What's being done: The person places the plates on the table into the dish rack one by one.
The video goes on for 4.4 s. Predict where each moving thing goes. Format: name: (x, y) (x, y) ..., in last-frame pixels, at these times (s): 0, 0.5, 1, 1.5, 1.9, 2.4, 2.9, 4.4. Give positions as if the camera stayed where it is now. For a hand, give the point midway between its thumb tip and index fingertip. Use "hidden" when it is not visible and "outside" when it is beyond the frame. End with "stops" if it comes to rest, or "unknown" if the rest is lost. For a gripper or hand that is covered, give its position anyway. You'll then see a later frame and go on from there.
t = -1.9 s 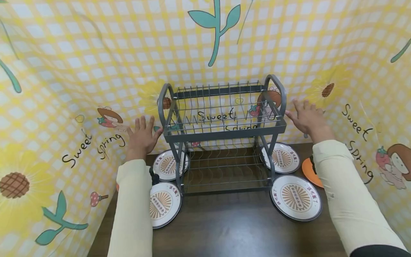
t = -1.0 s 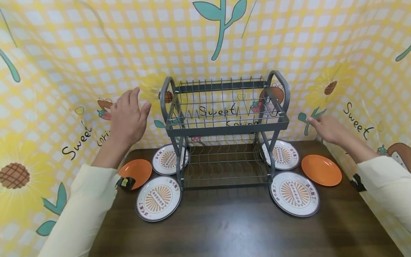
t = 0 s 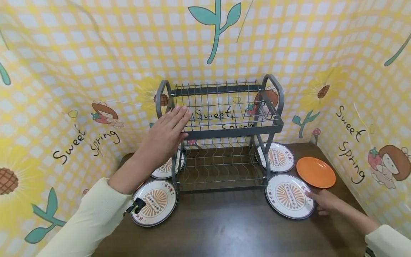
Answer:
white plate with orange sunburst pattern: (290, 196) (291, 195) (292, 192) (299, 176) (303, 164) (302, 150) (304, 135) (318, 82)
right hand: (301, 195) (299, 200) (301, 185) (303, 174) (309, 162) (309, 151) (313, 137) (331, 88)

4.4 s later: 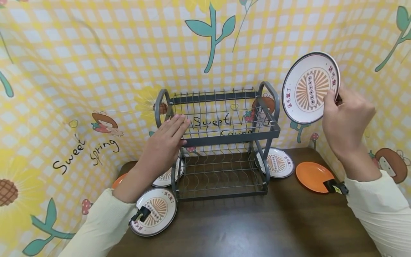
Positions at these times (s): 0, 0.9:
white plate with orange sunburst pattern: (311, 88) (295, 63)
right hand: (324, 93) (310, 63)

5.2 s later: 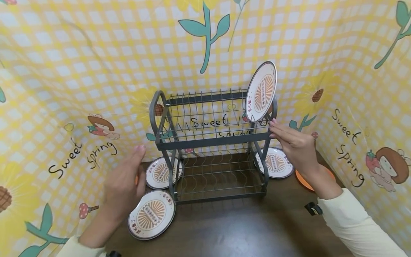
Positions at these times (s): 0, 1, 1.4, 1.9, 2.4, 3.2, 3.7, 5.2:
white plate with orange sunburst pattern: (152, 215) (152, 215) (152, 215) (150, 216) (140, 208) (148, 183) (152, 171) (183, 147)
left hand: (137, 157) (125, 215) (127, 220) (125, 218) (113, 213) (120, 182) (124, 168) (153, 149)

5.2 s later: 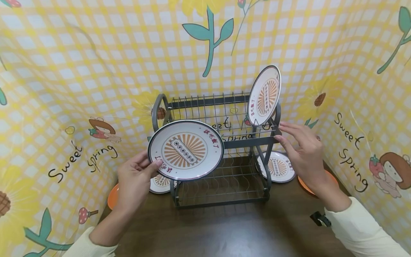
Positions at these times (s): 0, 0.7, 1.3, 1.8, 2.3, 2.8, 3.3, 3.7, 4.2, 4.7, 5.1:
white plate with orange sunburst pattern: (186, 151) (218, 154) (226, 135) (256, 83) (252, 82) (247, 94) (248, 96) (251, 97) stops
left hand: (155, 153) (184, 155) (174, 136) (182, 136) stops
right hand: (268, 131) (237, 147) (250, 138) (273, 91) (262, 78) (251, 88) (252, 93) (254, 90) (258, 93) (292, 124) (290, 160)

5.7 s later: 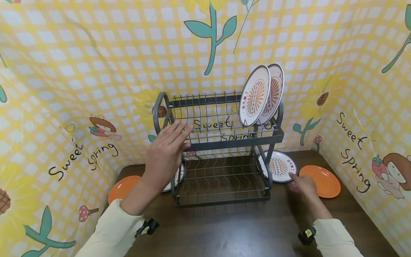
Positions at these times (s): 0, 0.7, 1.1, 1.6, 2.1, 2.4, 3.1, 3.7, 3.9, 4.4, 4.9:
white plate with orange sunburst pattern: (278, 167) (279, 167) (280, 168) (288, 169) (301, 165) (306, 163) (303, 164) (296, 169) (291, 172) (275, 176) (255, 165)
right hand: (284, 177) (283, 175) (283, 176) (295, 176) (315, 171) (321, 168) (318, 166) (311, 168) (306, 169) (292, 169) (275, 162)

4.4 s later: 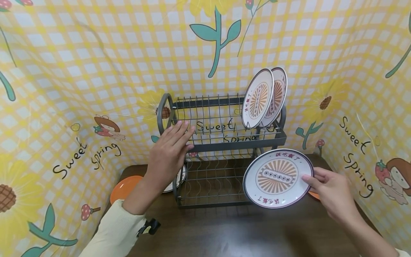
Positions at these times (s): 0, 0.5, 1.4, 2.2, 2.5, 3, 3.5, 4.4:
white plate with orange sunburst pattern: (278, 178) (259, 166) (256, 83) (250, 78) (244, 90) (242, 98) (245, 99) (246, 99)
right hand: (294, 172) (278, 164) (274, 94) (257, 82) (250, 95) (246, 99) (246, 94) (266, 131)

